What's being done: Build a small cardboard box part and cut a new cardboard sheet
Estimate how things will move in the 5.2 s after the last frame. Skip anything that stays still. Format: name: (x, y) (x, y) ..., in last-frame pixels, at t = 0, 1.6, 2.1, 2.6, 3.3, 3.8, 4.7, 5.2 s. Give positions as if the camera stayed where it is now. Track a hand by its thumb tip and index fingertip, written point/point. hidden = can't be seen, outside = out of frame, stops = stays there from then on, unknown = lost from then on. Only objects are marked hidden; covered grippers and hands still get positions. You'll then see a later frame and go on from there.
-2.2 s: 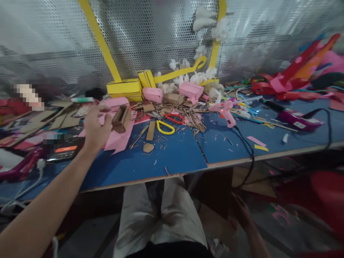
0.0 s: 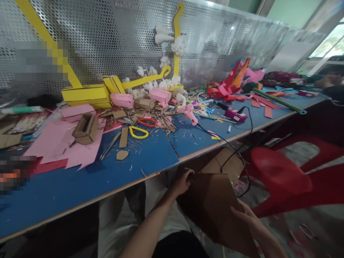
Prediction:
large taped brown cardboard sheet: (216, 210) (236, 225) (263, 213) (245, 217) (253, 232) (223, 216) (198, 192) (200, 191)
slim metal craft knife: (110, 145) (110, 145) (110, 145) (110, 145) (110, 145) (110, 145) (110, 145) (101, 130)
left hand: (196, 179)/(195, 173) (206, 221)/(208, 194) (214, 242)/(206, 200) (170, 211)/(175, 198) (181, 221)/(185, 209) (167, 237)/(169, 226) (130, 203)/(132, 203) (132, 200)/(133, 202)

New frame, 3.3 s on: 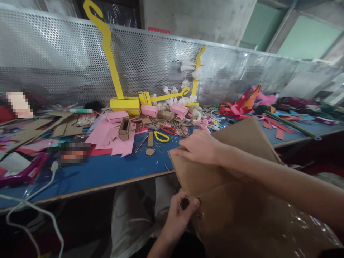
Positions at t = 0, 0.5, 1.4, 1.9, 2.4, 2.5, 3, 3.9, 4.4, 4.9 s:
large taped brown cardboard sheet: (253, 209) (231, 204) (210, 192) (211, 191) (222, 204) (227, 202) (232, 199) stops
slim metal craft knife: (141, 143) (141, 143) (141, 143) (139, 131) (235, 121) (239, 130) (204, 167) (181, 169) (182, 169) (179, 175)
left hand: (199, 200)/(200, 199) (184, 219)/(183, 216) (154, 190)/(151, 194) (154, 189)/(152, 194) (156, 187)/(151, 189) (160, 181)/(155, 182) (168, 147)/(166, 145) (160, 140)/(159, 139) stops
right hand: (176, 150)/(189, 150) (177, 164)/(189, 164) (143, 143)/(143, 144) (146, 131)/(142, 130) (227, 122)/(228, 118) (236, 133)/(234, 129) (208, 174)/(198, 170) (185, 166)/(193, 162) (186, 167)/(193, 163) (187, 165)/(184, 168)

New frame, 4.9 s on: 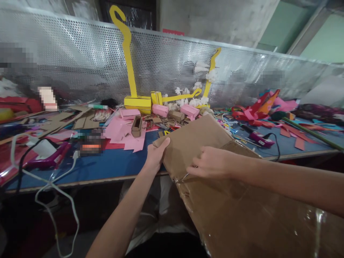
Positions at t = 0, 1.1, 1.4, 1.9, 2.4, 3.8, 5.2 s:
large taped brown cardboard sheet: (246, 204) (241, 200) (243, 199) (238, 199) (236, 202) stops
slim metal craft knife: (188, 175) (199, 164) (196, 165) (185, 175) (181, 175) (183, 175) (185, 174)
right hand: (197, 166)/(194, 168) (209, 158)/(211, 159) (208, 159)/(205, 161) (194, 169)/(195, 171) (189, 172)/(193, 173) (194, 170)/(198, 174) (193, 172)/(197, 175)

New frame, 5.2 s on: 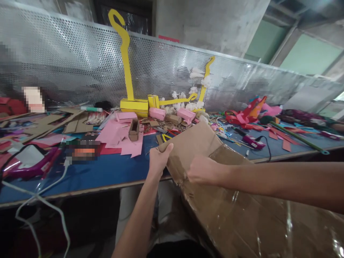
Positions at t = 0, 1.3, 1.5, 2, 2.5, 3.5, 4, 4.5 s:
large taped brown cardboard sheet: (239, 206) (243, 216) (244, 217) (243, 223) (240, 222) (243, 214) (241, 212) (239, 212)
slim metal craft knife: (187, 179) (191, 189) (193, 190) (193, 190) hidden (202, 183) (200, 181) (206, 176)
right hand: (194, 177)/(198, 180) (203, 187)/(204, 191) (205, 190)/(206, 194) (205, 193)/(209, 197) unknown

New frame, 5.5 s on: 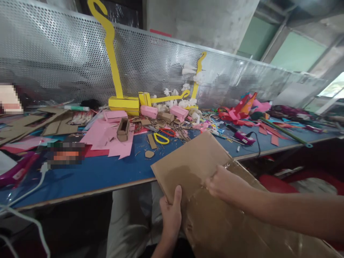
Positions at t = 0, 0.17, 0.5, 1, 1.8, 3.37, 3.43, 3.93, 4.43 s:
large taped brown cardboard sheet: (231, 216) (231, 216) (226, 210) (228, 213) (228, 213) (227, 215) (227, 215) (228, 213) (225, 212)
slim metal craft knife: (205, 185) (206, 186) (230, 156) (207, 182) (207, 186) hidden hidden (210, 177) (212, 177)
left hand: (179, 185)/(179, 188) (179, 185)/(178, 189) (171, 187)/(168, 192) (170, 185)/(169, 188) (169, 186)/(167, 189) (173, 188)/(169, 192) (173, 188)/(169, 192) (173, 188)/(169, 193) (172, 189)/(169, 195)
right hand: (216, 186)/(214, 191) (220, 187)/(219, 193) (241, 164)/(245, 170) (216, 179)/(217, 178) (219, 183)/(221, 184) unknown

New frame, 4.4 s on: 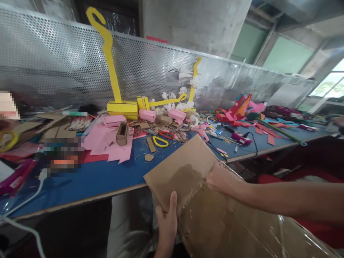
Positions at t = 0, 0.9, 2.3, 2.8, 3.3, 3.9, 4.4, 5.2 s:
large taped brown cardboard sheet: (226, 214) (229, 213) (224, 213) (223, 214) (238, 228) (232, 225) (235, 223) (237, 224)

